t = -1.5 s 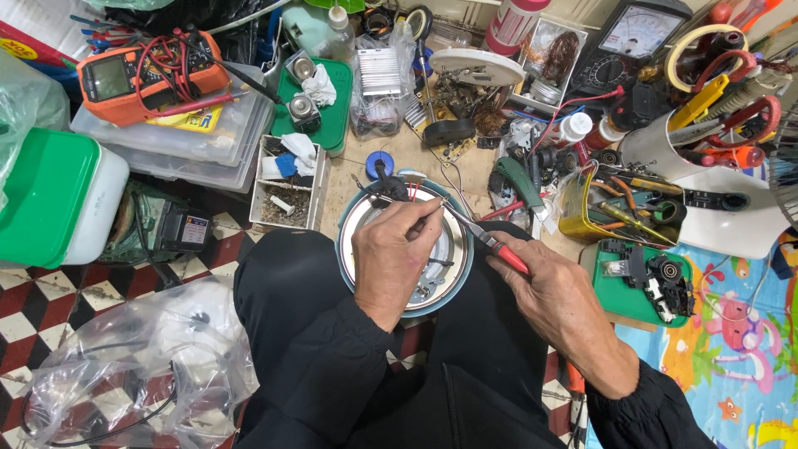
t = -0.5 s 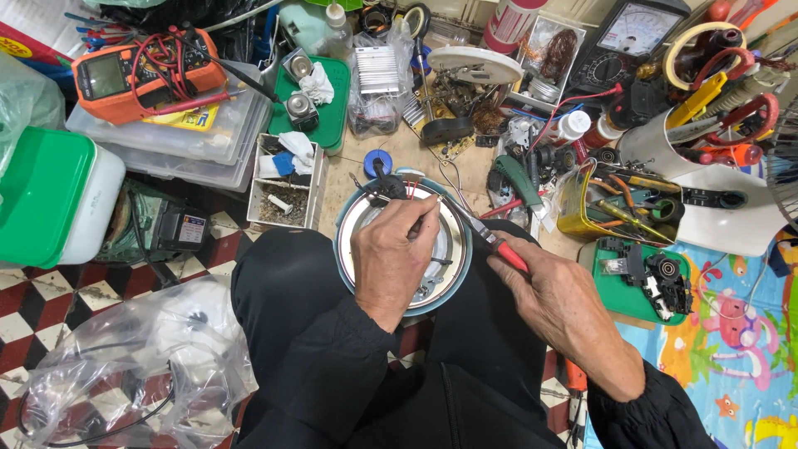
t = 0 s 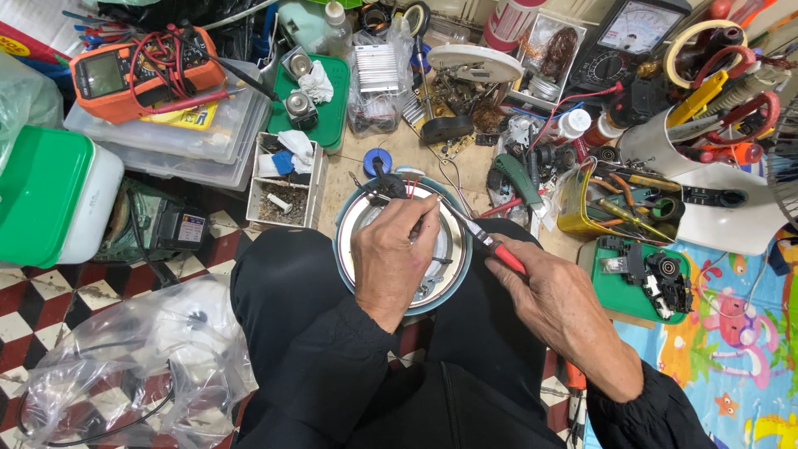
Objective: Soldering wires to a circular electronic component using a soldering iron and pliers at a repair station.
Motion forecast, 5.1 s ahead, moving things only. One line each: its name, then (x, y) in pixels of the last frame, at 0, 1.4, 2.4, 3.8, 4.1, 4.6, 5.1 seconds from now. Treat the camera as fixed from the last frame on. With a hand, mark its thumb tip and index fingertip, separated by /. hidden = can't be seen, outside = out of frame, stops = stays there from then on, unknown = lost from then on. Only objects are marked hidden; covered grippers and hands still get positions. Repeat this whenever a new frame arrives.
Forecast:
left hand: (433, 208)/(436, 200) (433, 211)/(437, 201) (435, 221)/(438, 206) (431, 218)/(430, 212) (430, 216)/(429, 212) (431, 223)/(455, 195) (438, 227)/(451, 201)

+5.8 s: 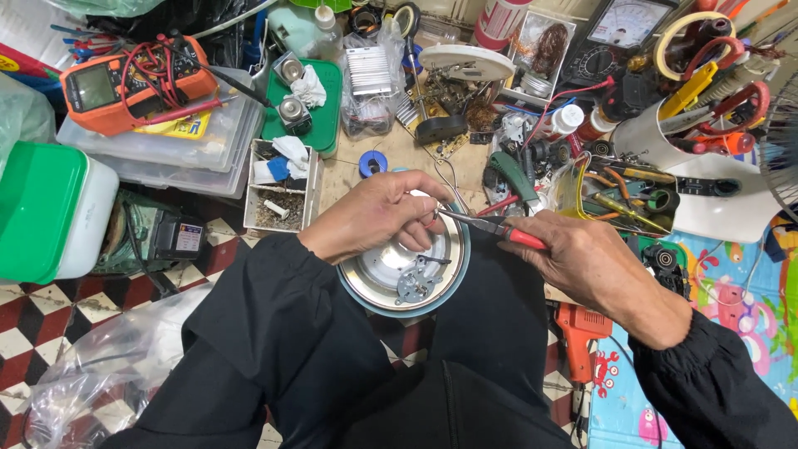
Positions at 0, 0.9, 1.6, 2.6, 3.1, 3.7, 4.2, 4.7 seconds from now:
red-handled long-nose pliers: (506, 231) (504, 228) (506, 230) (503, 246) (498, 250) stops
left hand: (434, 203)/(453, 199) (428, 218)/(443, 203) (439, 224)/(434, 218) (436, 223)/(437, 215) stops
right hand: (510, 241)/(503, 223) (511, 248)/(505, 222) (505, 253)/(518, 244) (509, 261)/(508, 242) (498, 269)/(500, 253) stops

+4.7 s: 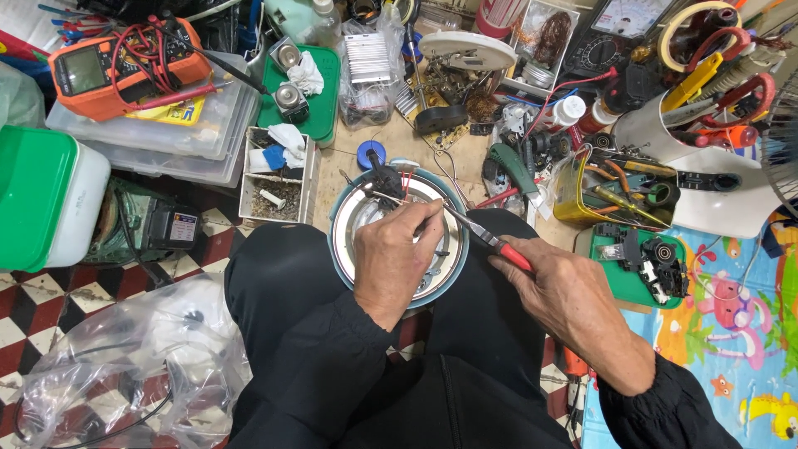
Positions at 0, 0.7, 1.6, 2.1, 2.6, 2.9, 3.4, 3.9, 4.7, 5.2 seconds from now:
red-handled long-nose pliers: (496, 244) (494, 244) (498, 247) (499, 248) (482, 257) (478, 267) stops
left hand: (436, 212)/(439, 202) (437, 213)/(440, 202) (436, 218)/(442, 202) (437, 221)/(441, 197) (485, 319)/(469, 286) (491, 330)/(474, 284) (447, 217)/(443, 201) (446, 210)/(442, 201) (444, 211)/(440, 207) (441, 211)/(437, 208)
right hand: (496, 258)/(496, 238) (496, 261)/(496, 239) (500, 265)/(502, 256) (500, 263)/(504, 260) (474, 280)/(495, 246) (475, 295)/(498, 245) (469, 289)/(487, 247) (468, 289)/(485, 250) (466, 289)/(478, 253) (465, 288)/(473, 253)

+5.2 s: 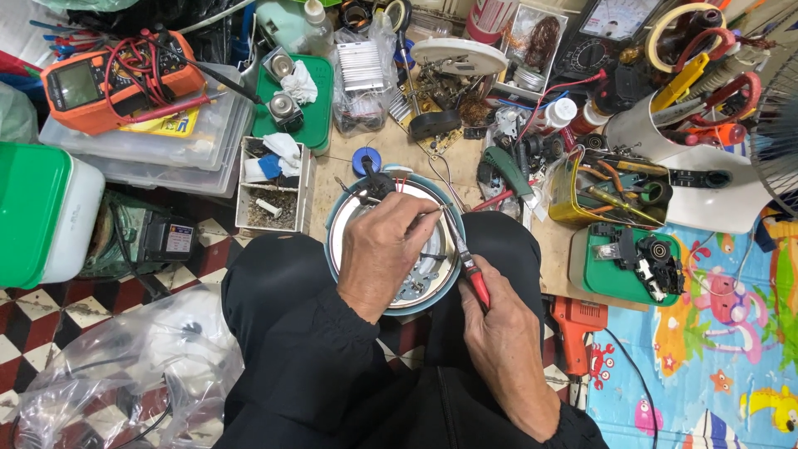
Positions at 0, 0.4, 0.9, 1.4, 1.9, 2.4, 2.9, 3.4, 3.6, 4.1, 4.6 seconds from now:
left hand: (437, 214)/(433, 211) (432, 214)/(432, 212) (434, 215)/(432, 215) (437, 220)/(439, 208) (464, 351)/(452, 328) (489, 309)/(488, 270) (490, 299)/(496, 279) (485, 293)/(499, 282) (481, 292)/(494, 280) (490, 306)/(501, 286) (482, 295)/(495, 287)
right hand: (464, 289)/(470, 255) (463, 288)/(469, 257) (463, 288)/(470, 257) (463, 290)/(471, 258) (460, 300)/(487, 251) (465, 302)/(505, 240) (463, 304)/(518, 240) (459, 308)/(505, 245) (467, 304)/(496, 249) (465, 311)/(510, 247) (464, 310)/(510, 250)

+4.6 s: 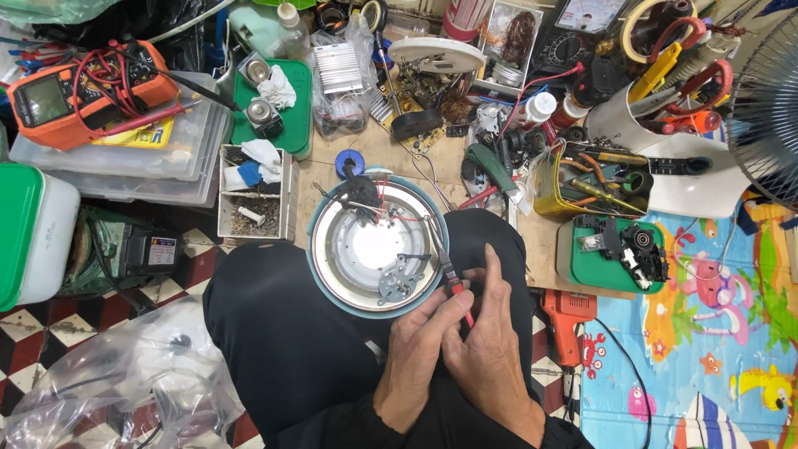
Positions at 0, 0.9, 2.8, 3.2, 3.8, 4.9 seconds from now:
red-handled long-nose pliers: (451, 277) (448, 294) (453, 286) (456, 284) (453, 296) hidden
orange soldering gun: (567, 314) (567, 314) hidden hidden (592, 161) (212, 183)
left hand: (466, 293)/(479, 284) (459, 302)/(467, 288) (499, 308)/(479, 308) (501, 311)/(480, 304) (500, 317)/(477, 317) unknown
right hand: (450, 309)/(493, 247) (453, 356)/(453, 325) unknown

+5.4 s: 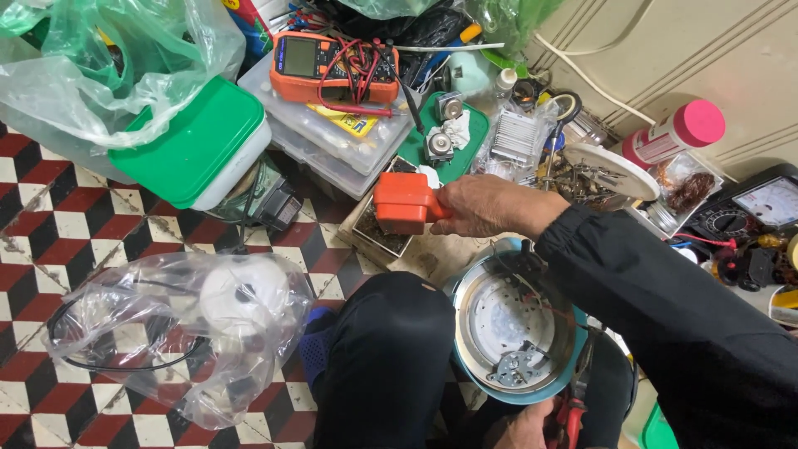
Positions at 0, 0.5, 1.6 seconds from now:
red-handled long-nose pliers: hidden (576, 402) (535, 400)
orange soldering gun: (405, 202) (414, 198) (569, 214)
right hand: (428, 232)/(451, 225) (438, 232)/(462, 222) (549, 241)/(547, 247)

